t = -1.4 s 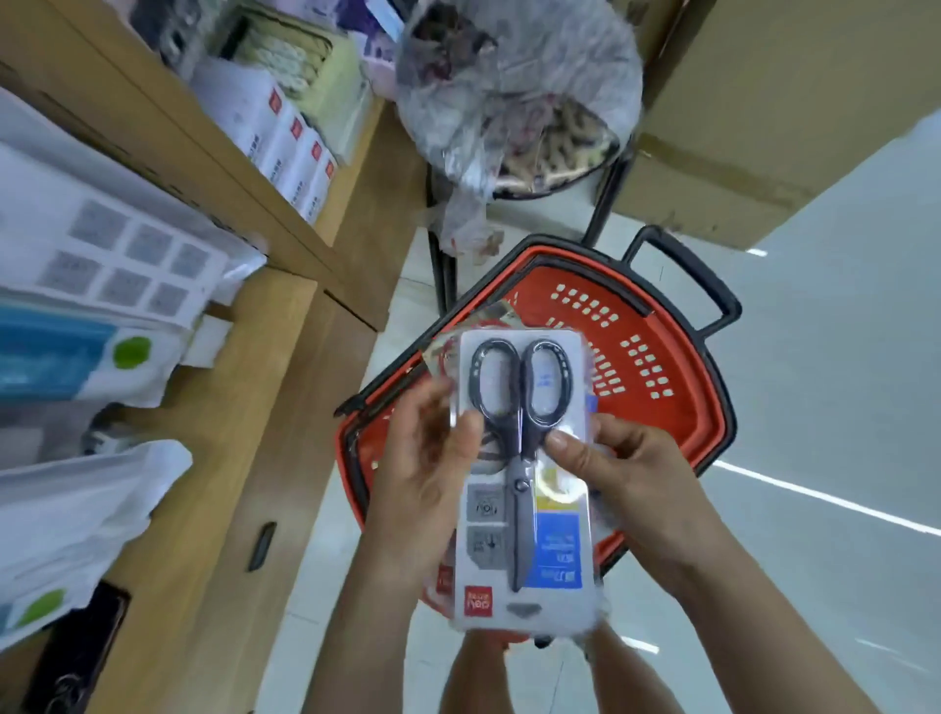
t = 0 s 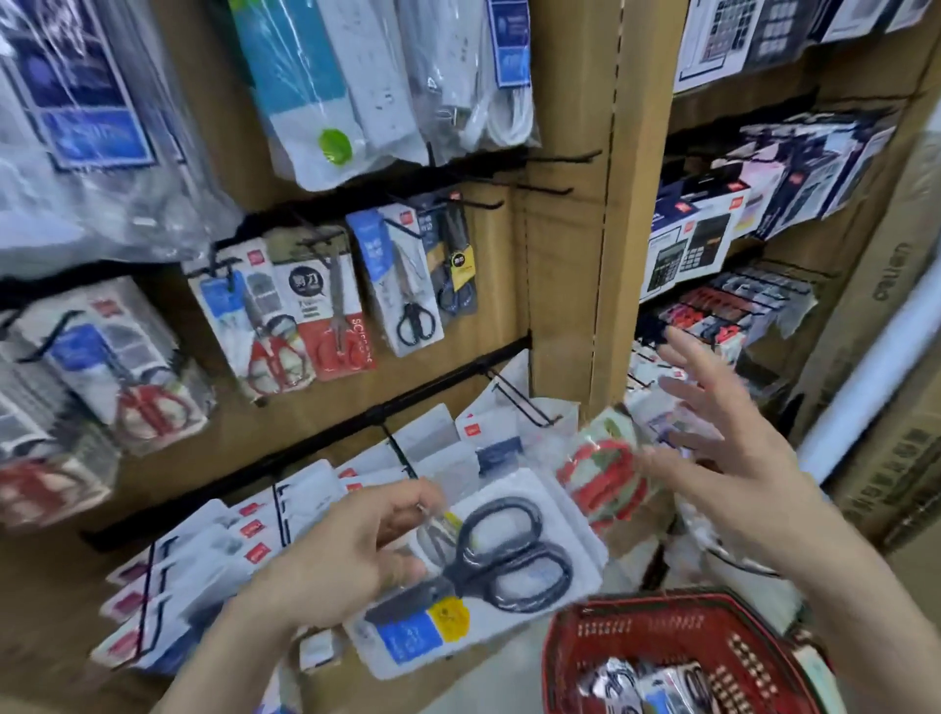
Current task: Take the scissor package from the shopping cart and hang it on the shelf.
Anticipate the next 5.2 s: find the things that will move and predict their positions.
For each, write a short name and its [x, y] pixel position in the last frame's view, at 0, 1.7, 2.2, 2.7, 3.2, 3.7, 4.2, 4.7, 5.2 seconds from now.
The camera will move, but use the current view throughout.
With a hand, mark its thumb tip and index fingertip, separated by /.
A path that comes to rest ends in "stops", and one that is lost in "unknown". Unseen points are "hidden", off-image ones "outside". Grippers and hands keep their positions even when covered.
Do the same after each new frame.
red-handled scissors package: [595, 474] [349, 488] [367, 490] [332, 469] [300, 397] [275, 386] [265, 345] [261, 329] [261, 329]
large black scissors package with yellow label: [473, 577] [292, 560] [242, 527] [189, 501] [272, 512] [249, 506] [219, 502] [173, 532] [228, 510]
left hand: [423, 565]/[452, 523] [291, 506]/[306, 490] [233, 502]/[146, 460] [212, 505]/[212, 486] [276, 479]/[283, 477] [229, 451]/[258, 471] [218, 465]/[220, 464] [167, 505]/[140, 454] [200, 483]/[167, 434]
right hand: [638, 448]/[659, 336] [382, 527]/[376, 516] [366, 533]/[372, 515] [344, 499]/[342, 492] [322, 419]/[315, 402] [320, 389]/[318, 352] [308, 351]/[290, 333] [302, 413]/[302, 385] [274, 478]/[256, 466]

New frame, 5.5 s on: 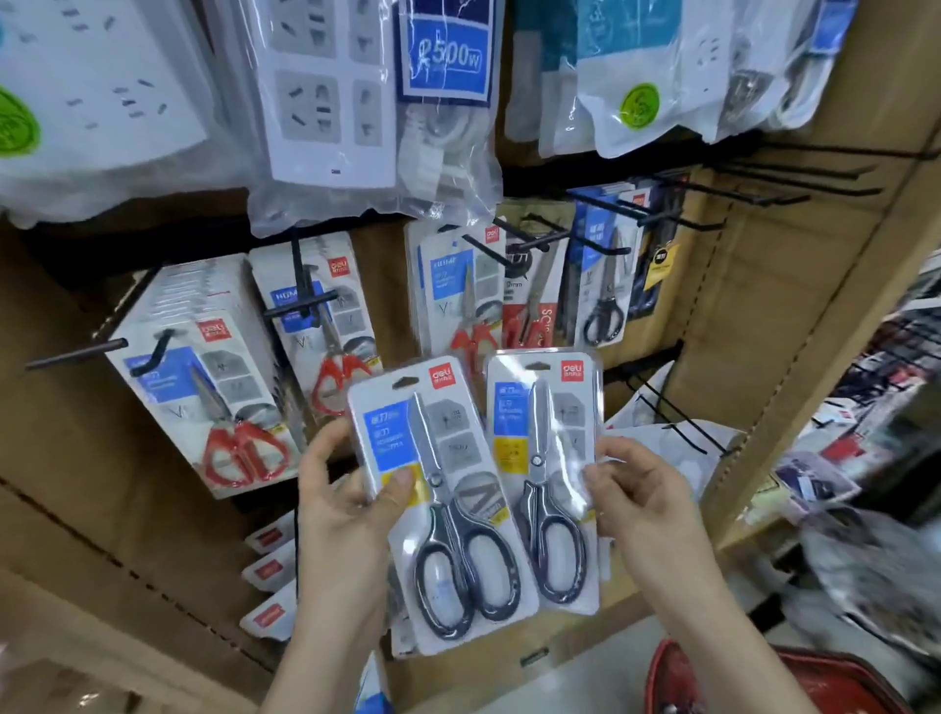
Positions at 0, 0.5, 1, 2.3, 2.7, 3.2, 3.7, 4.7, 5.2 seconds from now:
small black scissors package with yellow label: [547, 474] [703, 416] outside outside [903, 187] [888, 152] stops
large black scissors package with yellow label: [444, 501] [554, 544] [674, 473] [676, 455] [637, 434] [626, 438] [687, 417] [737, 349] [720, 341]
left hand: [406, 472]/[360, 416] [607, 445]/[616, 466] [815, 348]/[815, 367] [789, 324]/[784, 352] [725, 334]/[761, 313] [714, 345]/[748, 320] [787, 297]/[778, 251] [829, 195]/[836, 234] [797, 235]/[810, 261]
right hand: [586, 465]/[574, 451] [705, 419]/[683, 399] [889, 365]/[854, 361] [889, 329]/[888, 288] [812, 291]/[816, 267] [767, 275]/[770, 258] [905, 360]/[828, 370] [899, 341]/[883, 343] [901, 331]/[856, 338]

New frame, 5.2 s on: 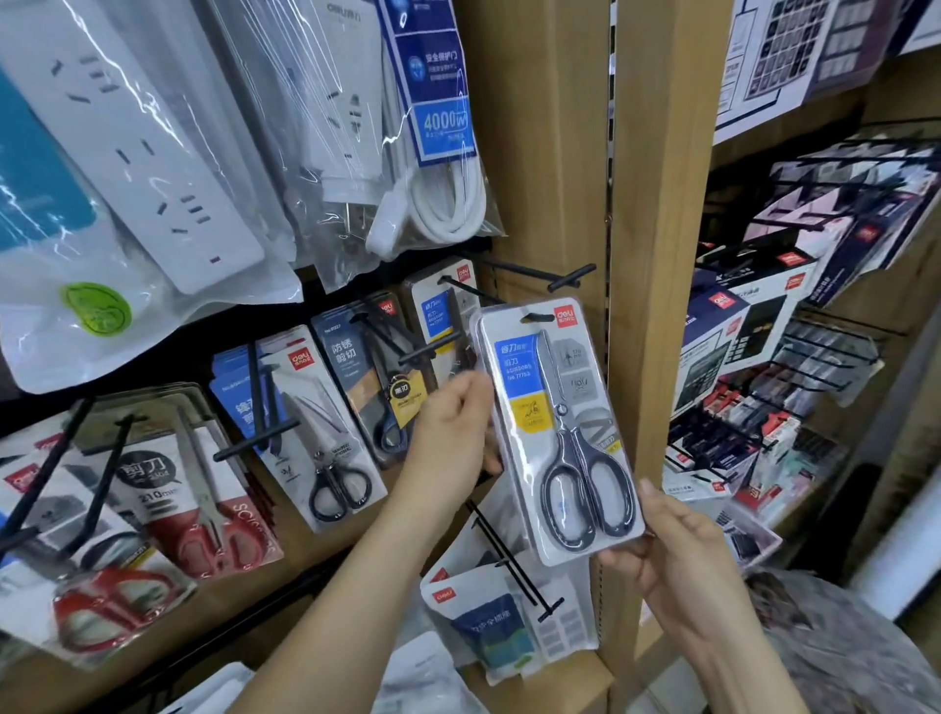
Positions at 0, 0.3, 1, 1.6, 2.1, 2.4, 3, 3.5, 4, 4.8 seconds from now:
large black scissors package with yellow label: [559, 430] [546, 410] [478, 362] [467, 333] stops
left hand: [485, 378]/[512, 407] [485, 405]/[504, 420] [451, 420]/[460, 426] [445, 571]/[471, 571] outside outside outside outside outside outside
right hand: [633, 490]/[596, 495] [608, 477]/[568, 490] [537, 402]/[525, 409] [573, 554]/[555, 545] outside outside outside outside outside outside

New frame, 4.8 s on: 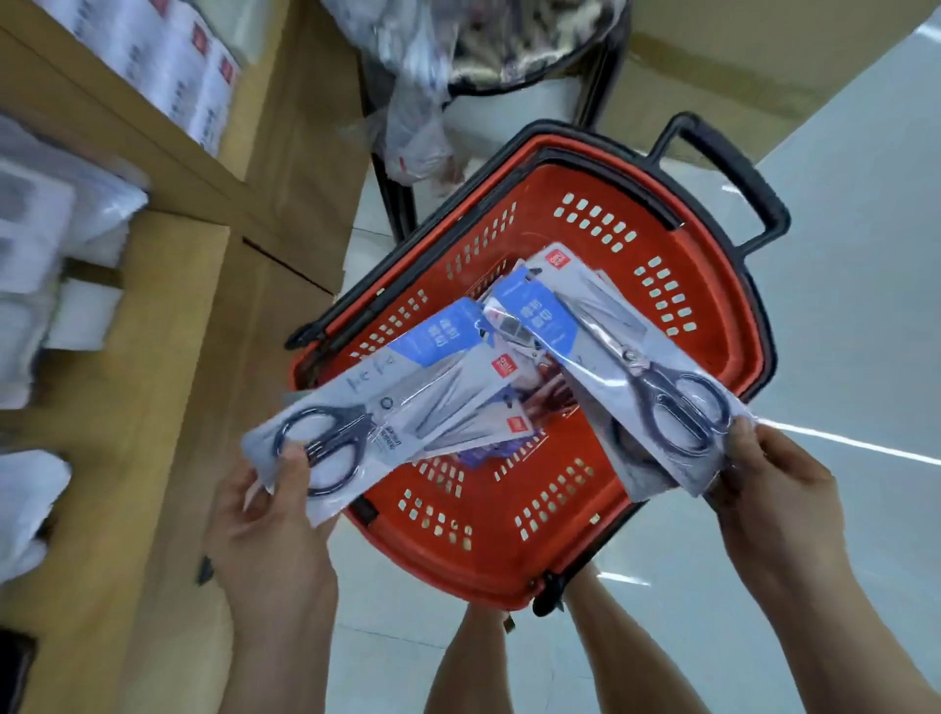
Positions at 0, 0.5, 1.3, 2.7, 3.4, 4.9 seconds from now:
blue-and-white black scissors package: [379, 412] [415, 573] outside hidden hidden hidden
blue-and-white black scissors package: [625, 368] [469, 362] [721, 130] [741, 43] hidden hidden
blue-and-white black scissors package: hidden [653, 430] [920, 189] hidden hidden hidden
left hand: [300, 441]/[288, 429] [408, 532]/[399, 462] unknown
right hand: [734, 417]/[703, 449] [576, 565]/[592, 474] [683, 506]/[615, 424] [911, 593]/outside unknown

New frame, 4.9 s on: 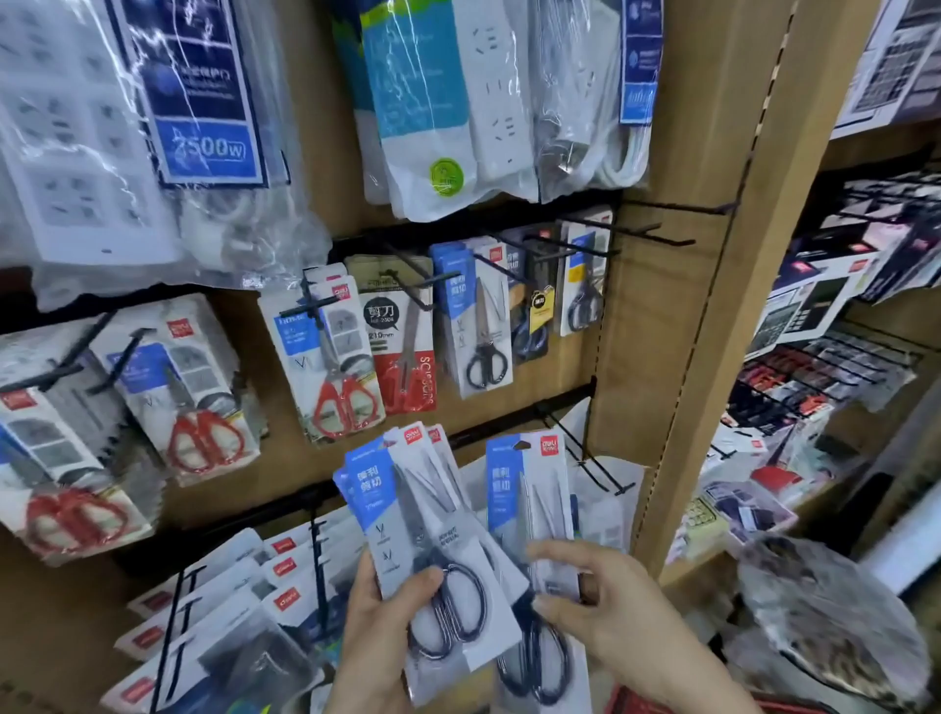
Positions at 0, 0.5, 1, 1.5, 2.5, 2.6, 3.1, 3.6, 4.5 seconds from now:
blue-and-white black scissors package: [535, 559] [601, 400] [560, 379] [549, 359] [490, 300] stops
blue-and-white black scissors package: [434, 559] [494, 502] [511, 472] [526, 457] [480, 475] [482, 468] [467, 457] [507, 431] [527, 360]
blue-and-white black scissors package: [468, 508] [519, 465] hidden hidden [505, 442] [507, 441] [533, 484] [602, 455] [611, 420]
left hand: [456, 574]/[427, 525] [501, 549]/[418, 444] [501, 505]/[519, 454] [554, 477]/[525, 456] [505, 504]/[442, 443] [502, 500]/[445, 443] [457, 454]/[449, 451] [466, 443]/[478, 434] [493, 367]/[492, 341]
right hand: [528, 597]/[516, 558] [606, 424]/[623, 364] [557, 378]/[562, 319] [571, 431]/[577, 364] [507, 491]/[500, 426] [505, 483]/[500, 425] [527, 493]/[522, 450] [617, 463]/[640, 383] [598, 447]/[601, 419]

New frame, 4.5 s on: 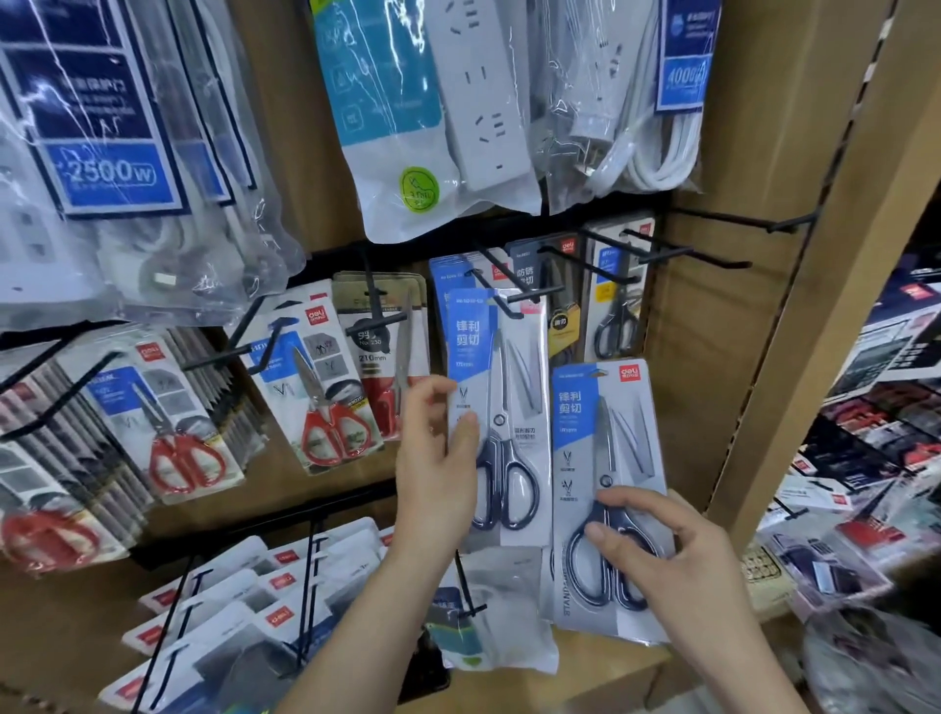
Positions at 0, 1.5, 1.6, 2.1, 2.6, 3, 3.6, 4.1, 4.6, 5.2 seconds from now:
blue-and-white black scissors package: [500, 420] [466, 299] [466, 299] [466, 299] [466, 299] [466, 299] hidden hidden hidden hidden
blue-and-white black scissors package: [607, 501] [602, 483] [623, 472] [525, 480] [538, 459] [539, 439] [528, 387] [489, 358] [476, 334] [476, 334]
blue-and-white black scissors package: hidden [458, 465] [437, 480] [514, 616] [483, 549] [473, 437] [458, 460] [417, 560] [459, 521] [532, 473]
left hand: [472, 415]/[467, 387] [439, 486]/[412, 435] [422, 501]/[429, 452] [524, 537]/[540, 548] [471, 496]/[504, 537] [487, 368]/[463, 427] [428, 434]/[464, 466] [400, 582]/[412, 578] [413, 544]/[395, 492] [486, 444]/[494, 394]
right hand: [586, 535]/[594, 498] [642, 490]/[621, 473] [660, 479]/[639, 461] [581, 474]/[561, 453] [589, 453]/[570, 431] [589, 460]/[563, 434] [594, 444]/[599, 405] [533, 416]/[547, 381] [490, 617]/[475, 601] [593, 556]/[564, 544]

